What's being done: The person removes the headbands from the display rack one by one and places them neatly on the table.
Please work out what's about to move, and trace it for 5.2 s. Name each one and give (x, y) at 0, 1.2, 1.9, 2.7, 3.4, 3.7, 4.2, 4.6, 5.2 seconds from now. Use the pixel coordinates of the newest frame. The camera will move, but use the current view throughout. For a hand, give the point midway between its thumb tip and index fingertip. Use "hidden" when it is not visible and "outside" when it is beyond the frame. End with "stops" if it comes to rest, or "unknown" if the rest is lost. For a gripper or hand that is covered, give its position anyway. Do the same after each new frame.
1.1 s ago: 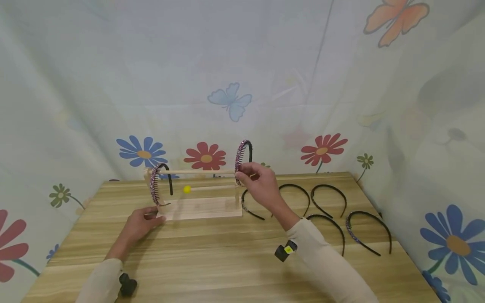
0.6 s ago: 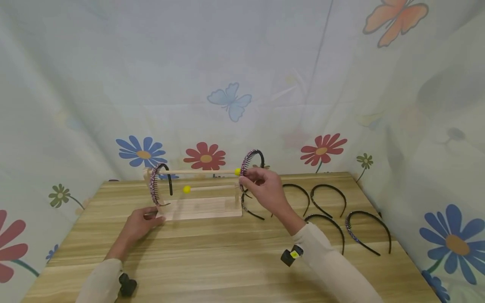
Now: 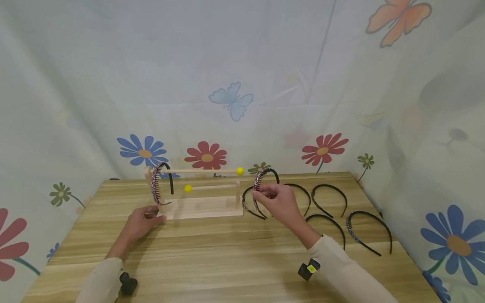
black headband with pink-purple beads: (264, 187) (278, 219) (278, 233) (277, 238) stops
right hand: (249, 192) (262, 221) (260, 228) (254, 234) (254, 235) (254, 234) (248, 213) (222, 197) (191, 189)

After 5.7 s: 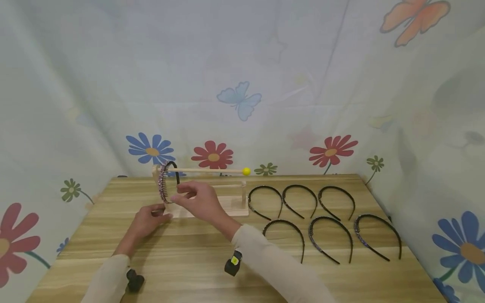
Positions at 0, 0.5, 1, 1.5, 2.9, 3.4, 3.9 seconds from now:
black headband with pink-purple beads: (168, 181) (168, 181) (168, 181) (170, 180) (199, 167) (203, 164) (211, 161)
right hand: (171, 192) (161, 192) (158, 194) (160, 193) (193, 181) (197, 177) (204, 172)

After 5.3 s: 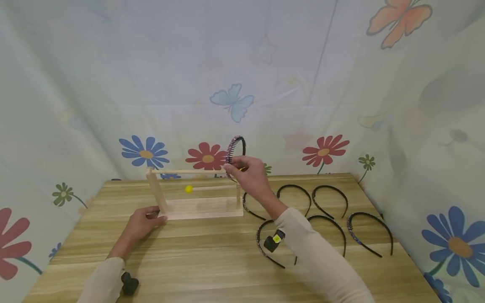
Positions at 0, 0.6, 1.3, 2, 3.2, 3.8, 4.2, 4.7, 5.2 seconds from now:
black headband with pink-purple beads: (236, 157) (242, 162) (245, 180) (236, 205) (233, 231) (232, 236) (232, 238) stops
right hand: (222, 164) (227, 167) (228, 182) (218, 207) (213, 227) (210, 231) (209, 231) (209, 234) (209, 235)

